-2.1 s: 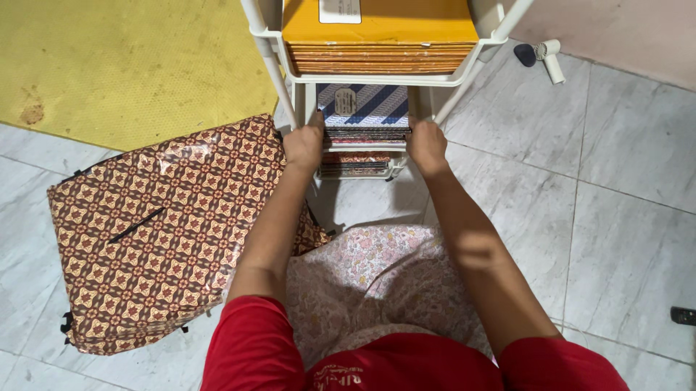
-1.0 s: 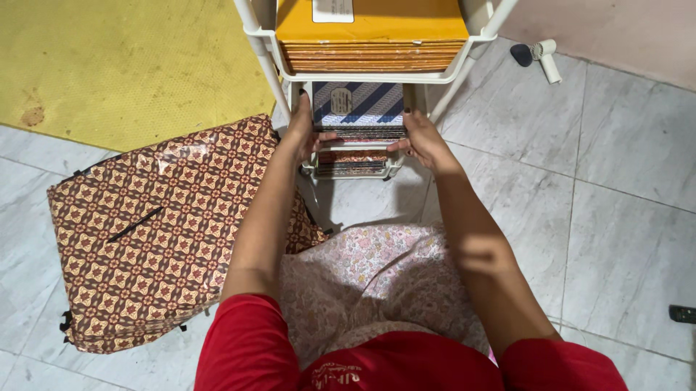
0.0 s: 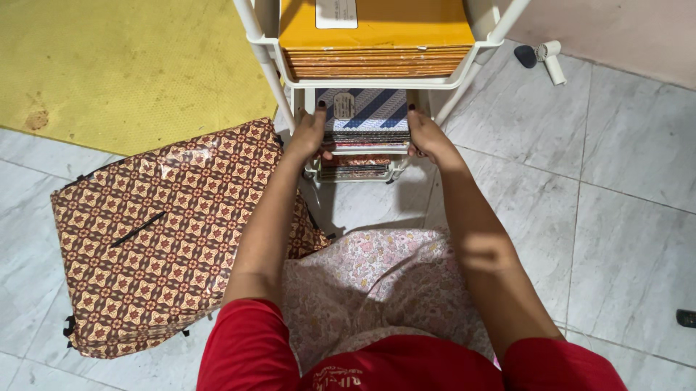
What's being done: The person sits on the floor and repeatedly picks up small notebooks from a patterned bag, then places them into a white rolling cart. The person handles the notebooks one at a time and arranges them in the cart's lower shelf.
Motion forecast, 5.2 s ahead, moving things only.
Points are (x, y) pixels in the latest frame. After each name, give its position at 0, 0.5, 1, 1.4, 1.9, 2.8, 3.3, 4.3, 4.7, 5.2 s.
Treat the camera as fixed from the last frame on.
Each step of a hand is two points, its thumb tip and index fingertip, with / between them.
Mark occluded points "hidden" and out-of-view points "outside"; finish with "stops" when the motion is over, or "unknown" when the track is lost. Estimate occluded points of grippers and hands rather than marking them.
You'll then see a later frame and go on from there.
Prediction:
left hand: (323, 102)/(315, 109) (330, 104)/(302, 110) (327, 104)/(304, 112) (332, 103)/(304, 109) (333, 106)/(304, 115) (319, 132)/(319, 132) (321, 127)/(318, 137) (329, 126)/(319, 110) (319, 114)/(305, 114) (316, 108)/(301, 111)
right hand: (410, 110)/(400, 125) (393, 110)/(405, 126) (389, 114)/(405, 126) (383, 119)/(414, 110) (383, 124)/(414, 115) (397, 142)/(383, 128) (400, 139)/(386, 130) (412, 133)/(403, 120) (423, 151)/(415, 117) (406, 144)/(408, 123)

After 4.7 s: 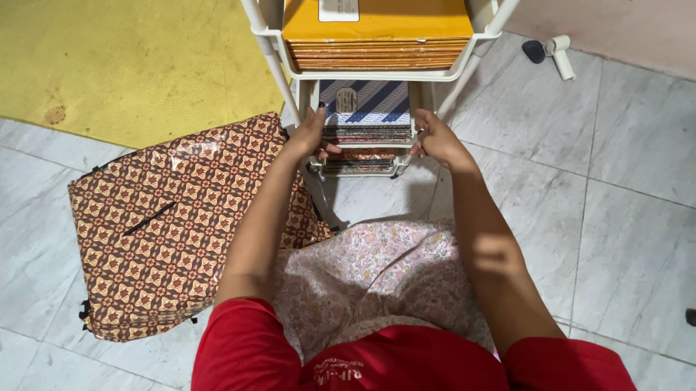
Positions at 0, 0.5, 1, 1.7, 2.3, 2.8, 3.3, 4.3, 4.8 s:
left hand: (321, 108)/(308, 109) (319, 103)/(304, 107) (323, 106)/(306, 109) (323, 109)/(303, 112) (324, 109)/(306, 113) (329, 131)/(317, 115) (325, 138)/(327, 139) (331, 141)/(340, 121) (332, 139)/(338, 125)
right hand: (425, 144)/(417, 112) (409, 139)/(410, 118) (407, 134)/(409, 116) (410, 136)/(408, 118) (411, 135)/(411, 118) (412, 132)/(406, 122) (395, 130)/(386, 126) (388, 145)/(371, 118) (394, 140)/(375, 123)

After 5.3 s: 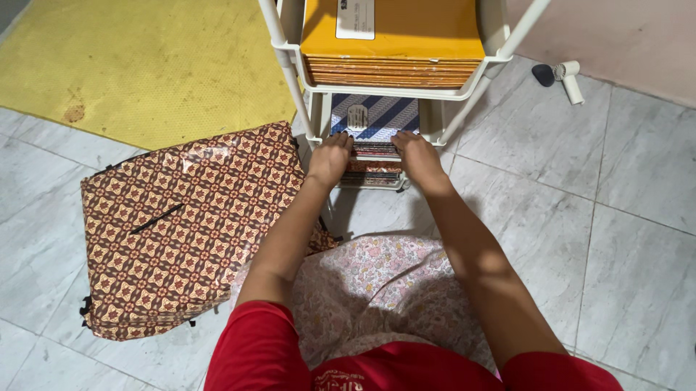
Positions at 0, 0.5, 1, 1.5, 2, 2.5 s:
left hand: (341, 151)/(349, 138) (344, 150)/(349, 142) (360, 158)/(363, 140) (343, 153)/(348, 141) (336, 152)/(341, 143) (349, 152)/(355, 145)
right hand: (403, 149)/(393, 137) (402, 145)/(392, 140) (397, 148)/(388, 134) (406, 157)/(395, 139) (393, 148)/(384, 141) (392, 155)/(378, 144)

